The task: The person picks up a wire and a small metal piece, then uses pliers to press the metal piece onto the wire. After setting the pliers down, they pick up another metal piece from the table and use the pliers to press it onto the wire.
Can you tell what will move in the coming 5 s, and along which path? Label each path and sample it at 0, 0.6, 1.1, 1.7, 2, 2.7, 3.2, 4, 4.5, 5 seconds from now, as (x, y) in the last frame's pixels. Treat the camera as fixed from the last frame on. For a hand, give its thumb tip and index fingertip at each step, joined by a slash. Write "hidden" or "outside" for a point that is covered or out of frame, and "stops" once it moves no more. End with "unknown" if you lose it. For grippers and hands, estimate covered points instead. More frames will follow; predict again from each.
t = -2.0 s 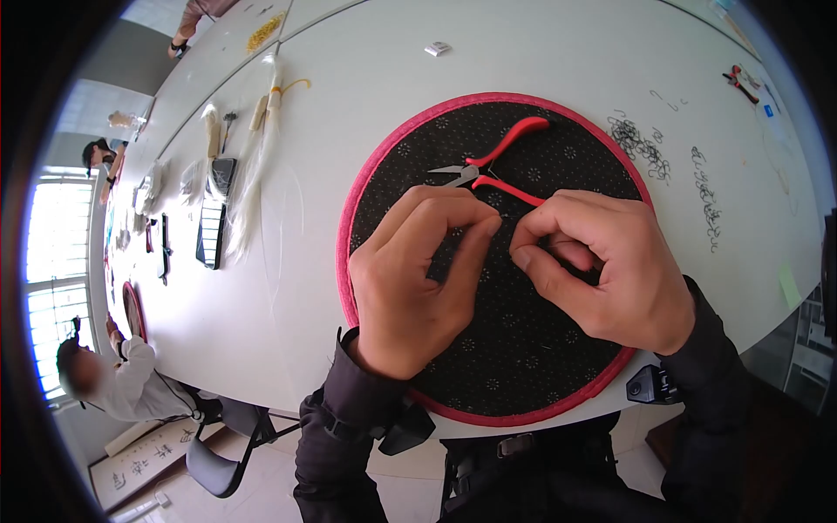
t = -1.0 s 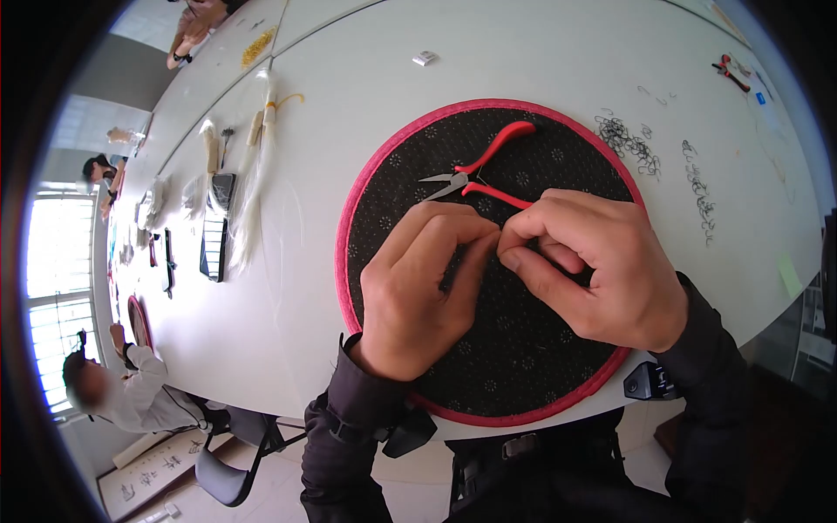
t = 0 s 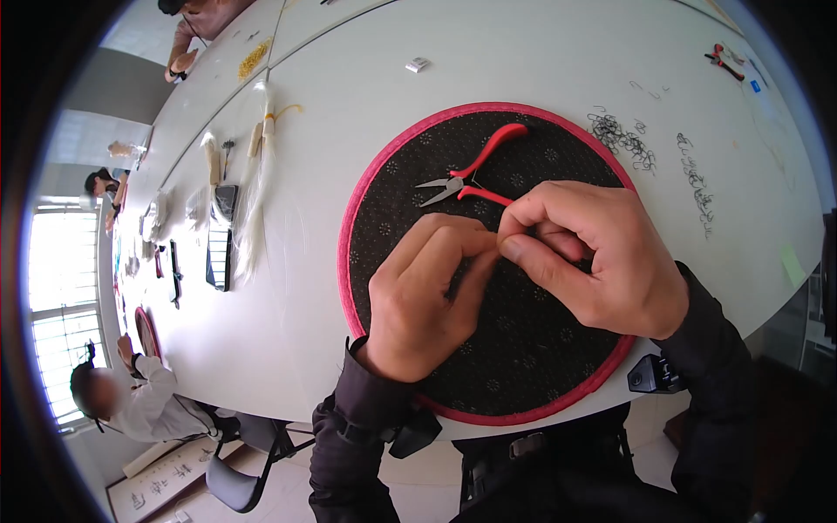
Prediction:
thin clear wire: (509, 243) (497, 227) (518, 255) (524, 259) (526, 260) (525, 260) (524, 259) (524, 263) hidden hidden
small metal hook: (509, 246) (490, 227) (522, 262) (528, 266) (531, 268) (529, 267) (528, 266) (529, 269) hidden hidden
left hand: (488, 252)/(488, 243) (474, 241)/(468, 234) (506, 270)/(503, 262) (507, 270)/(506, 259) (514, 275)/(514, 273) (516, 276)/(512, 270) (515, 275)/(508, 269) (517, 278)/(509, 272) (511, 269)/(503, 262) (510, 271)/(500, 261)

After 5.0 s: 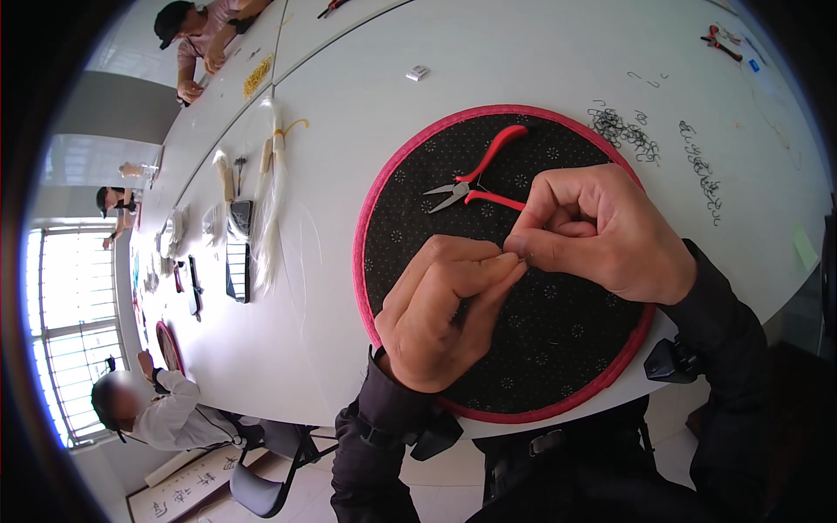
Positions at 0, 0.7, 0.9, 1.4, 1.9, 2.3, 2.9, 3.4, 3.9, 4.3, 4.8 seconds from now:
thin clear wire: hidden hidden hidden hidden hidden (525, 241) (482, 213) (525, 253) (534, 259) (486, 223) (530, 251)
small metal hook: hidden hidden hidden hidden hidden (517, 248) (469, 222) (524, 261) (535, 267) (475, 229) (533, 257)
left hand: (515, 271)/(503, 262) (503, 262)/(491, 252) (507, 262)/(492, 253) (502, 257)/(488, 252) (503, 260)/(491, 253) (503, 260)/(492, 253) (458, 240)/(448, 238) (504, 272)/(499, 268) (511, 275)/(507, 272) (454, 240)/(445, 239) (509, 265)/(511, 261)
right hand: (515, 250)/(525, 250) (516, 237)/(514, 243) (516, 242)/(514, 245) (515, 243)/(514, 242) (516, 242)/(513, 241) (521, 217)/(520, 218) (522, 232)/(527, 232) (522, 220)/(528, 222) (518, 227)/(527, 227) (517, 259)/(525, 258) (533, 230)/(538, 225)

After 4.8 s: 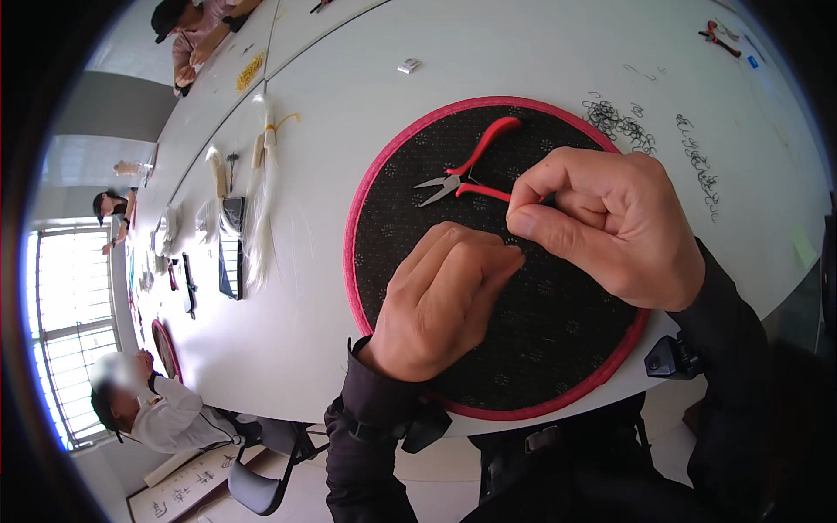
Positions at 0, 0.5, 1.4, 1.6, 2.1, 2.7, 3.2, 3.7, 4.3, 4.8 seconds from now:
thin clear wire: (522, 245) (489, 222) (490, 227) (494, 232) (511, 249) (526, 259) (472, 246) (355, 205) (497, 154) (406, 185)
small metal hook: (524, 251) (481, 227) (483, 230) (488, 230) (508, 252) hidden hidden hidden hidden hidden
left hand: (501, 259)/(502, 255) (466, 240)/(455, 237) (468, 241)/(460, 241) (474, 242)/(466, 240) (489, 255)/(488, 256) (514, 274)/(511, 272) (437, 222)/(428, 222) (308, 194)/(328, 198) (349, 200)/(370, 208) (381, 208)/(400, 217)
right hand: (524, 223)/(529, 217) (511, 246)/(519, 246) (508, 249)/(517, 251) (514, 257)/(520, 254) (511, 236)/(515, 237) (514, 235)/(516, 234) (503, 280)/(510, 283) (707, 309)/(693, 337) (725, 135)/(697, 117) (652, 151)/(646, 77)

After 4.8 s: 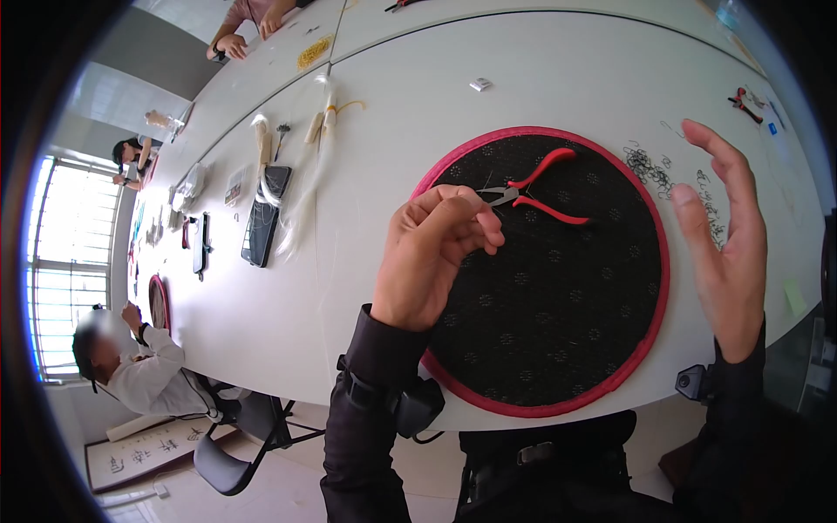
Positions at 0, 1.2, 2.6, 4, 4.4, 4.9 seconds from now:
red-handled flat-nose pliers: (526, 191) (526, 191) (734, 153) (583, 199) (563, 216) (556, 223)
thin clear wire: (490, 183) (530, 182) (535, 212) (523, 215) (511, 211) (512, 218)
left hand: (464, 198)/(479, 209) (477, 202)/(483, 208) (469, 202)/(476, 213) (490, 213)/(492, 217) stops
right hand: (682, 192)/(685, 138) (582, 149)/(581, 134) (701, 132)/(684, 141) (589, 211)/(575, 210) (568, 222)/(562, 204) (558, 231)/(558, 223)

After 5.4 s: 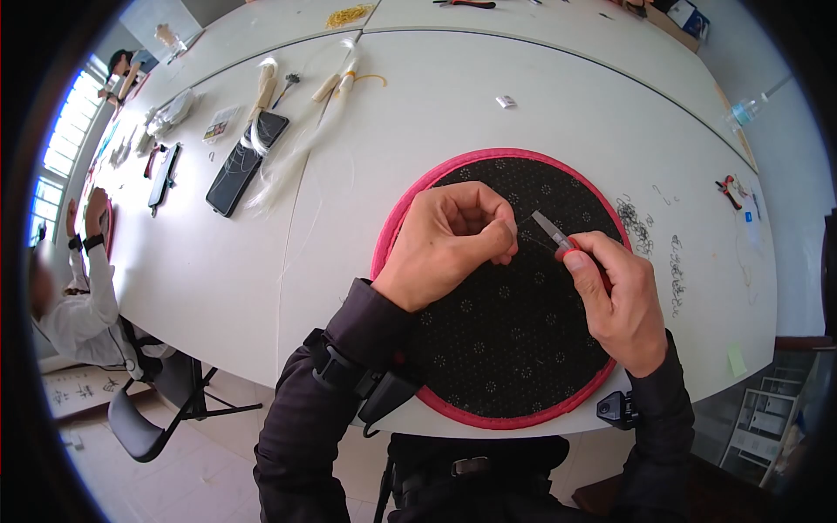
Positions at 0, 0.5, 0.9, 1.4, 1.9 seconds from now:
red-handled flat-nose pliers: (568, 247) (664, 210) (741, 202) (795, 216) (819, 247)
thin clear wire: (532, 237) (563, 212) (574, 220) (574, 225) (533, 199)
right hand: (571, 254)/(574, 252) (670, 215)/(658, 225) (741, 206)/(727, 219) (794, 218)/(783, 225) (814, 246)/(808, 253)

